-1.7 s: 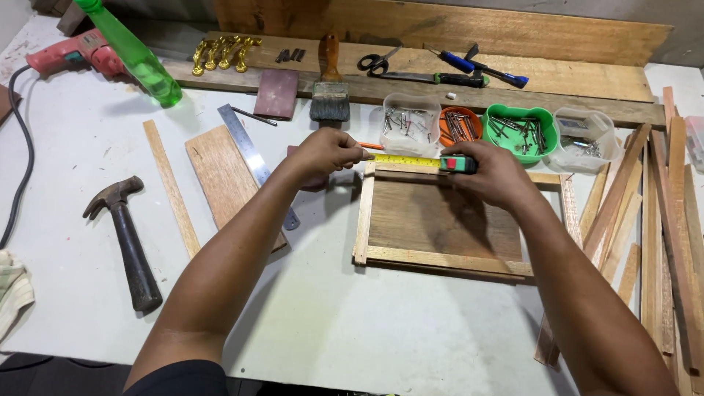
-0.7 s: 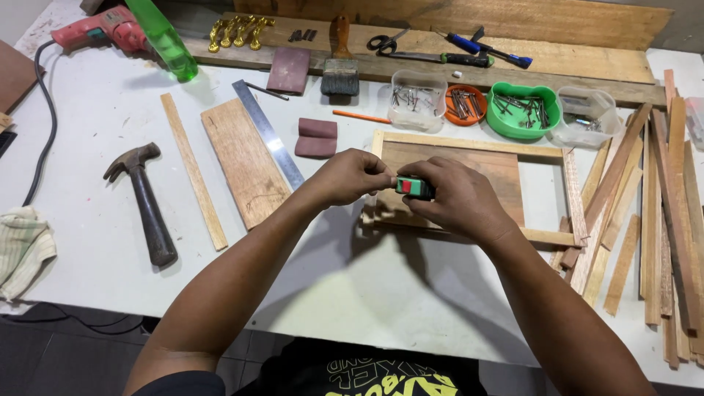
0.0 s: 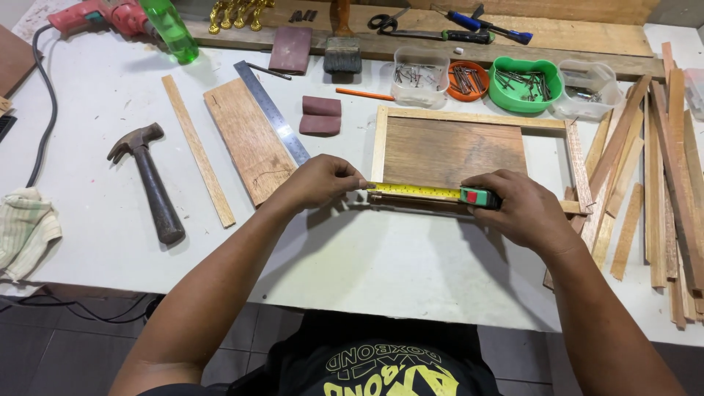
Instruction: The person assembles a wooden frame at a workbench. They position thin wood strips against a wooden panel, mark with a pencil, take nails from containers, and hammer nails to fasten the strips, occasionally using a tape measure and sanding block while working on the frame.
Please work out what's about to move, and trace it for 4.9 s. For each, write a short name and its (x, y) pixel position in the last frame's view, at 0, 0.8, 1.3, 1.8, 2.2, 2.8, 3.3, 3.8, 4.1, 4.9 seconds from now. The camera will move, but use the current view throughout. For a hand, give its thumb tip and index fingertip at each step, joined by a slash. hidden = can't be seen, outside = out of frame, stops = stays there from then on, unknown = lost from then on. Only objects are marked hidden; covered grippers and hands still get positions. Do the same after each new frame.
green and black tape measure: (479, 197) (367, 143) (277, 108) (256, 95) (275, 91) stops
left hand: (365, 183)/(359, 189) (344, 135)/(345, 132) (277, 118)/(262, 92) (254, 99)/(241, 88) (324, 104)/(316, 78) (371, 116)/(370, 107) (387, 97)/(383, 88) (408, 68)/(407, 69) (406, 72)/(405, 74) (412, 72)/(414, 66)
right hand: (470, 213)/(468, 185) (350, 167)/(348, 126) (274, 123)/(254, 85) (265, 111)/(240, 72) (347, 101)/(337, 84) (381, 116)/(381, 108) (407, 100)/(406, 91) (435, 86)/(435, 73) (425, 84)/(434, 77) (426, 65)/(426, 63)

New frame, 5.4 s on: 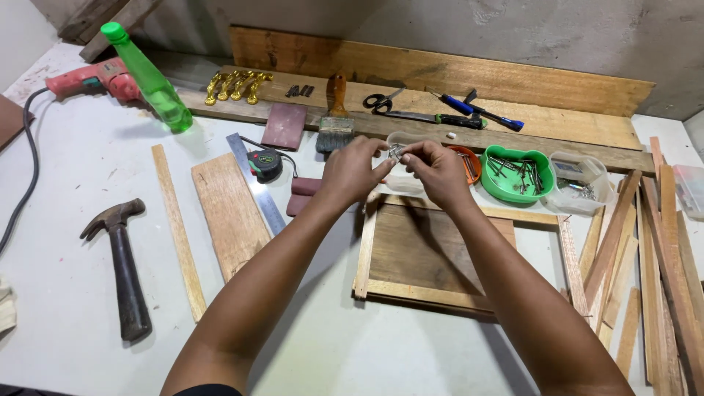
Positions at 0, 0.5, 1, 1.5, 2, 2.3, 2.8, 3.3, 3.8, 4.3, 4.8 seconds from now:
claw hammer: (124, 268) (124, 268) (124, 268) (124, 268) (124, 268) (124, 268) (124, 268) (124, 268) (124, 268) (124, 268) (147, 265)
small nail: (397, 155) (380, 188) (376, 186) (375, 186) (373, 185) (372, 186) hidden hidden hidden (367, 192) (367, 192)
left hand: (394, 163)/(385, 148) (376, 199)/(372, 183) (378, 198)/(372, 184) (379, 199)/(375, 181) (382, 210)/(377, 186) (381, 210)/(377, 186) (377, 208)/(373, 181) (375, 209)/(375, 179) (372, 201)/(366, 164) (198, 217)/(186, 181) (92, 234)/(96, 204)
right hand: (406, 154)/(403, 152) (386, 180)/(387, 179) (381, 181)/(383, 178) (379, 184)/(380, 177) (378, 183)/(379, 178) (377, 184)/(378, 178) (372, 188)/(374, 180) (373, 192)/(376, 181) (372, 188)/(375, 173) (190, 202)/(189, 183) (98, 261)/(100, 236)

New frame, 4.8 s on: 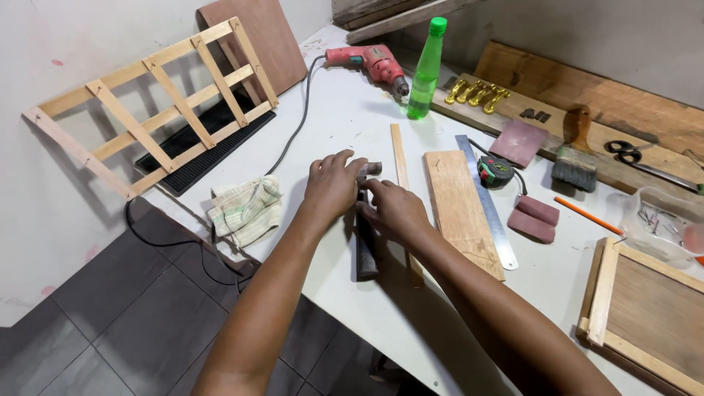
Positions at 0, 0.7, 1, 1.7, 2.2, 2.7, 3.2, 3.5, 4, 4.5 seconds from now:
claw hammer: (364, 220) (407, 206) (511, 202) (677, 263) (670, 262) (662, 258) (666, 259) (660, 262) (675, 266) (651, 265)
left hand: (351, 181)/(363, 159) (386, 151)/(387, 140) (506, 158)/(497, 137) (599, 255)/(600, 221) (606, 258)/(600, 227) (606, 256)/(599, 223) (605, 258)/(599, 225) (605, 256)/(599, 225) (608, 257)/(601, 227) (624, 231)/(604, 184)
right hand: (360, 204)/(364, 185) (399, 203)/(402, 167) (504, 207)/(508, 163) (680, 275)/(689, 243) (675, 274)/(684, 237) (668, 274)/(678, 239) (671, 276)/(680, 241) (666, 278)/(677, 243) (681, 274)/(697, 237) (663, 260)/(661, 227)

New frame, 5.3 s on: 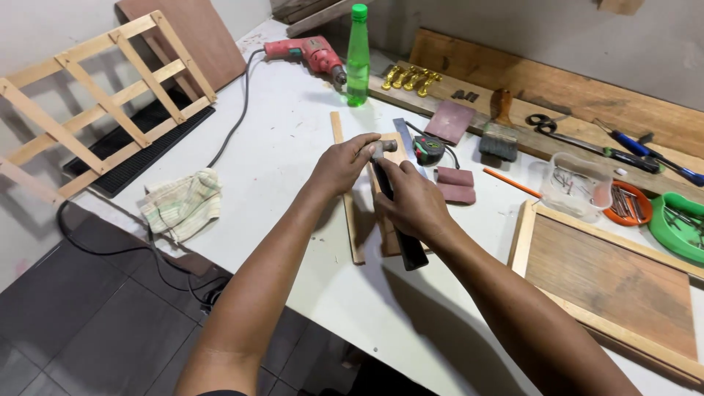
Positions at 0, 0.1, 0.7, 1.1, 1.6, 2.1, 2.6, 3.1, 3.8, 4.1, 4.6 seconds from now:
claw hammer: (394, 202) (387, 201) (386, 203) (380, 189) stops
left hand: (375, 147)/(377, 137) (364, 149)/(367, 137) (361, 163)/(368, 149) (477, 198)/(482, 188) (495, 296)/(497, 271) (503, 291)/(504, 271) (501, 285)/(507, 271) (501, 287)/(506, 272) (506, 284)/(504, 273) (507, 285)/(504, 273) (498, 285)/(511, 261)
right hand: (382, 198)/(382, 158) (373, 196)/(369, 157) (377, 192)/(378, 167) (479, 219)/(479, 209) (520, 304)/(522, 288) (522, 295)/(518, 280) (525, 299)/(519, 279) (527, 301)/(520, 280) (514, 290)/(521, 281) (513, 289)/(521, 282) (521, 286)/(530, 276)

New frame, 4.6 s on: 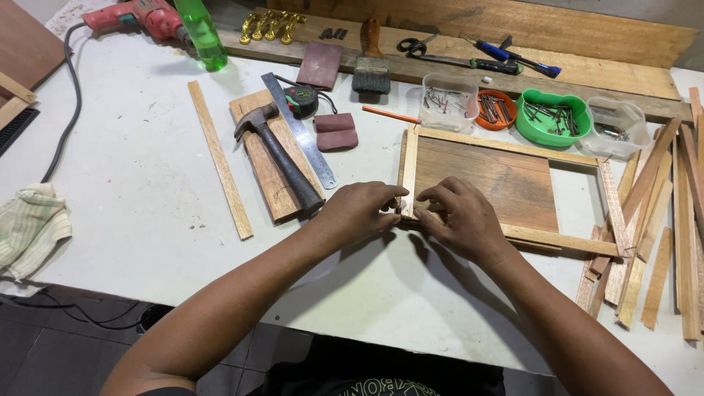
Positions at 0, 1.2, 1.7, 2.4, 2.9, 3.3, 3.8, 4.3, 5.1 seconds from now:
left hand: (397, 219)/(405, 193) (442, 93)/(443, 91) (449, 88)/(447, 89) (466, 86)/(459, 85) (490, 81)/(485, 87) (440, 89)/(442, 88) (438, 83)/(440, 83) (426, 73)/(435, 66) (429, 77)/(437, 69)
right hand: (417, 214)/(424, 203) (479, 91)/(475, 86) (479, 90)/(479, 88) (493, 79)/(491, 76) (545, 88)/(547, 87) (486, 99)/(482, 90) (472, 90)/(468, 84) (472, 92)/(474, 87) (443, 93)/(441, 91)

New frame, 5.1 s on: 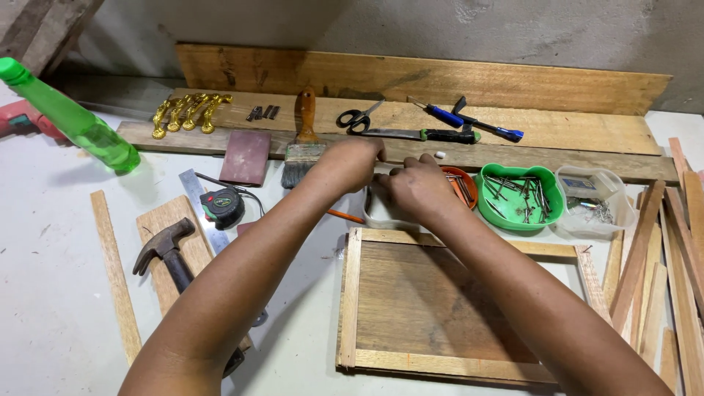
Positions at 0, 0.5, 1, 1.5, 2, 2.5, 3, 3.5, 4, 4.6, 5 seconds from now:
small nail: hidden hidden (390, 184) (384, 187) (361, 276) (341, 368) (339, 364) (339, 363) (339, 370) (339, 369) (339, 363)
left hand: (368, 170)/(377, 159) (366, 179)/(370, 171) (377, 187)/(374, 184) (376, 194)/(370, 189) (363, 290)/(354, 273) (327, 368)/(344, 348) (332, 366)/(341, 354) (331, 369)/(342, 351) (336, 393)/(331, 361) (335, 393)/(336, 356) (338, 391)/(337, 352)
right hand: (386, 191)/(384, 186) (397, 194)/(398, 183) (401, 188)/(409, 184) (392, 195)/(395, 188) (372, 277)/(368, 268) (351, 374)/(350, 357) (351, 372)/(350, 357) (350, 371)/(349, 357) (348, 378)/(347, 363) stops

